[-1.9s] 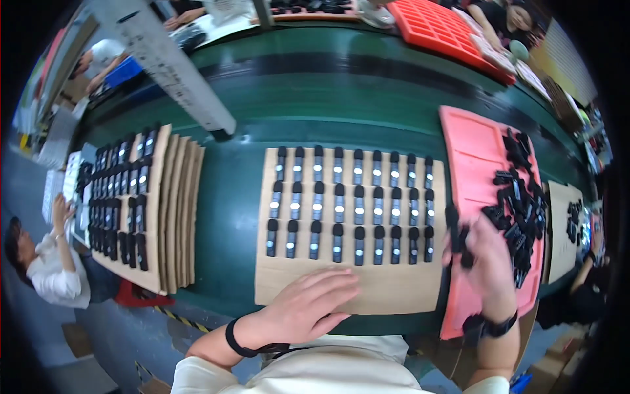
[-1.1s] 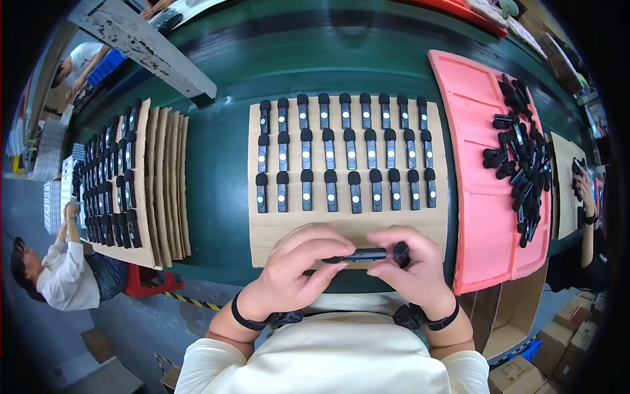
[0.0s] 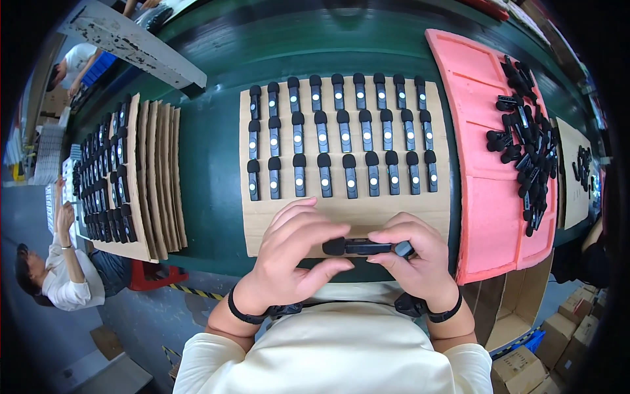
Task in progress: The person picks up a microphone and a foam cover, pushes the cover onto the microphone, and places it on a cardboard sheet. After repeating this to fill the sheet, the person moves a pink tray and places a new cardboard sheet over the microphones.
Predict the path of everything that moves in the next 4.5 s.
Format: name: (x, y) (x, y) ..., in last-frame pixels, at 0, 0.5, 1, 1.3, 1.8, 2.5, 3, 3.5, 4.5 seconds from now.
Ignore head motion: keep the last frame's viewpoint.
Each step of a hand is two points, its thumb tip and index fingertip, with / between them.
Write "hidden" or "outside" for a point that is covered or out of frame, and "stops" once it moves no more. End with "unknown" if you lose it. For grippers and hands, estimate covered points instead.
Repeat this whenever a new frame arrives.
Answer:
black microphone with foam cover: (356, 247) (348, 251) (354, 254) (358, 259) (263, 234) (262, 223) (256, 220) stops
black microphone with foam cover: (405, 250) (401, 254) (403, 258) (396, 261) (367, 250) (341, 251) (309, 255) (327, 256) (326, 260)
left hand: (346, 255)/(343, 234) (345, 259)/(346, 239) (352, 263)/(354, 241) (349, 259)/(358, 245) (262, 250)/(262, 235) (262, 247)/(262, 231) (301, 264)/(294, 236) (323, 266)/(321, 245) unknown
right hand: (365, 260)/(370, 235) (365, 262)/(370, 236) (371, 258)/(371, 244) (362, 265)/(366, 249) (367, 255)/(367, 245) (360, 262)/(365, 239) (338, 263)/(336, 248) (343, 264)/(341, 239) (342, 260)/(344, 244)

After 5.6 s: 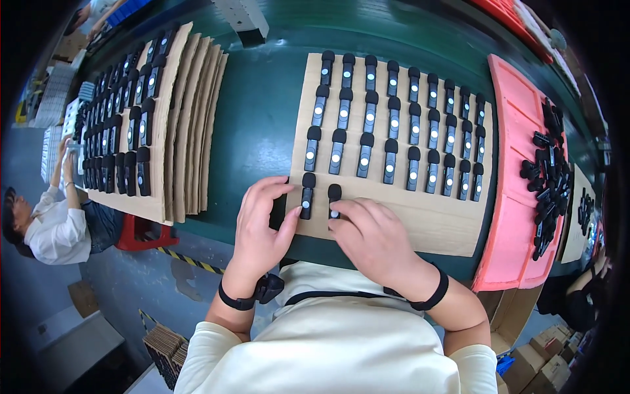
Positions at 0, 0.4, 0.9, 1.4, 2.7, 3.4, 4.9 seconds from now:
black microphone with foam cover: (335, 201) (337, 190) (351, 188) stops
black microphone with foam cover: hidden hidden hidden hidden (424, 240) (424, 247) (371, 222)
black microphone with foam cover: hidden hidden hidden hidden (465, 225) (452, 257) (432, 247)
black microphone with foam cover: hidden hidden hidden hidden (473, 239) (456, 274) (435, 261)
left hand: (294, 211)/(290, 189) (296, 209)/(292, 185) (272, 202)/(271, 186) (296, 210)/(300, 198) (382, 245)/(387, 225) (393, 259)/(399, 230) (350, 237)/(363, 223)
right hand: (341, 235)/(336, 222) (341, 228)/(335, 214) (495, 193)/(500, 169) (530, 179)/(532, 157) (438, 234)/(436, 222) (412, 257)/(425, 235) (404, 250)/(414, 236)

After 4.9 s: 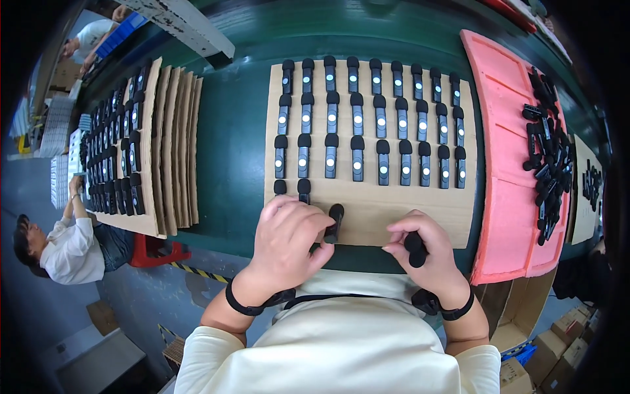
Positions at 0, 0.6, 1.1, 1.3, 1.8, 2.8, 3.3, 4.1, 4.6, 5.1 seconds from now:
black microphone with foam cover: (334, 223) (328, 215) (329, 201) (329, 188) stops
black microphone with foam cover: (412, 242) (411, 238) (407, 237) (376, 245) (367, 235) (363, 244) (369, 243) (359, 216) (359, 202) (358, 200)
black microphone with foam cover: (417, 257) (416, 251) (413, 251) (384, 260) (424, 244) (419, 267) (416, 270) (370, 262) (372, 247) (391, 246)
left hand: (326, 238)/(333, 224) (318, 239)/(325, 229) (322, 231)/(327, 217) (343, 253)/(354, 237) (348, 242)/(350, 227) (356, 251)/(358, 232) (358, 248)/(362, 233) (334, 232)/(338, 212) (345, 247)/(351, 226) (376, 260)/(380, 241)
right hand: (384, 248)/(390, 232) (393, 237)/(396, 230) (392, 239)/(392, 222) (376, 245)/(371, 216) (380, 249)/(375, 212) (373, 256)/(378, 230) (374, 254)/(378, 230) (367, 244)/(361, 225) (370, 233)/(361, 211) (389, 253)/(387, 227)

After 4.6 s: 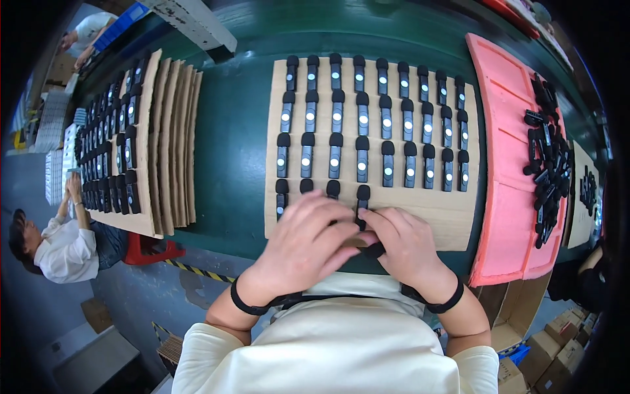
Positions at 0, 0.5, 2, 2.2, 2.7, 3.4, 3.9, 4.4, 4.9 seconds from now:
black microphone with foam cover: (374, 250) (393, 253) (386, 242) (388, 236) (390, 242) (391, 248) (391, 223) (383, 211) (386, 211)
left hand: (347, 250)/(355, 229) (380, 265)/(385, 246) (372, 249)/(377, 230) (377, 245)/(379, 227) (377, 247)/(378, 232) (371, 250)/(381, 233) (350, 239)/(363, 214) (351, 235)/(369, 213) (353, 231)/(368, 213)
right hand: (372, 236)/(364, 213) (393, 257)/(392, 232) (380, 259)/(392, 225) (371, 256)/(388, 218) (428, 225)/(393, 220) (388, 252)/(401, 233) (391, 240)/(395, 227) (387, 244)/(380, 234) (400, 243)/(394, 227)

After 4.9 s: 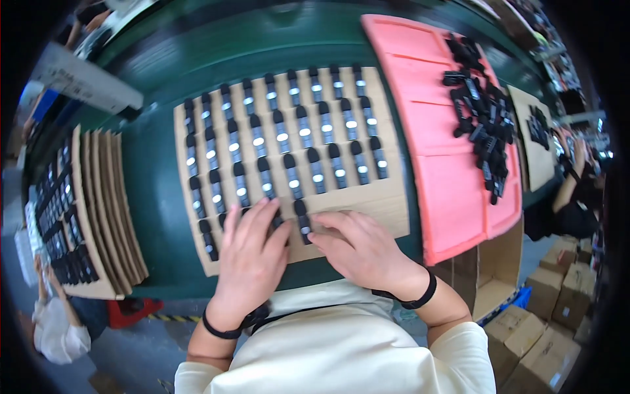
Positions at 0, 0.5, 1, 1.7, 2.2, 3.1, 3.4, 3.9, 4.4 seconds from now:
black microphone with foam cover: hidden hidden hidden hidden hidden (264, 224) (283, 233) (296, 237) (297, 226)
black microphone with foam cover: hidden hidden hidden hidden (339, 241) (365, 193) (331, 213) (347, 229) (337, 207)
black microphone with foam cover: hidden hidden hidden hidden (356, 240) (376, 183) (351, 208) (368, 228) (357, 206)
left hand: (282, 248)/(288, 227) (259, 258)/(261, 246) (266, 260)/(267, 250) (288, 244)/(286, 232) (305, 260)/(306, 237) (255, 245)/(246, 227) (266, 255)/(254, 233) (298, 256)/(283, 232) (291, 237)/(281, 227)
right hand: (332, 246)/(317, 234) (474, 125)/(476, 104) (460, 99)/(469, 79) (493, 145)/(477, 121) (335, 261)/(317, 236) (353, 208)/(349, 187) (303, 238)/(298, 202) (311, 251)/(315, 222) (302, 227)/(309, 193)

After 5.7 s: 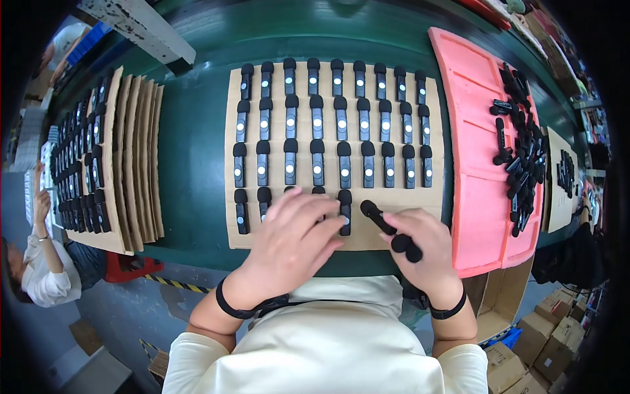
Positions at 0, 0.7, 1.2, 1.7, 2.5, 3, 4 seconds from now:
black microphone with foam cover: (378, 217) (372, 212) stops
black microphone with foam cover: (401, 243) (383, 245) (363, 246) (345, 235) (350, 249) (360, 253) (387, 210)
black microphone with foam cover: (413, 253) (391, 254) (374, 254) (399, 249) (408, 261) (406, 273) (400, 253)
left hand: (333, 244)/(339, 222) (348, 250)/(353, 227) (362, 263)/(360, 234) (331, 257)/(327, 225) (343, 259)/(346, 237) (347, 258)/(350, 239) (358, 258)/(365, 243)
right hand: (386, 237)/(385, 218) (377, 244)/(373, 226) (363, 240)/(351, 205) (367, 243)/(359, 225) (363, 257)/(366, 233) (363, 260)/(368, 238) (390, 239)/(393, 223)

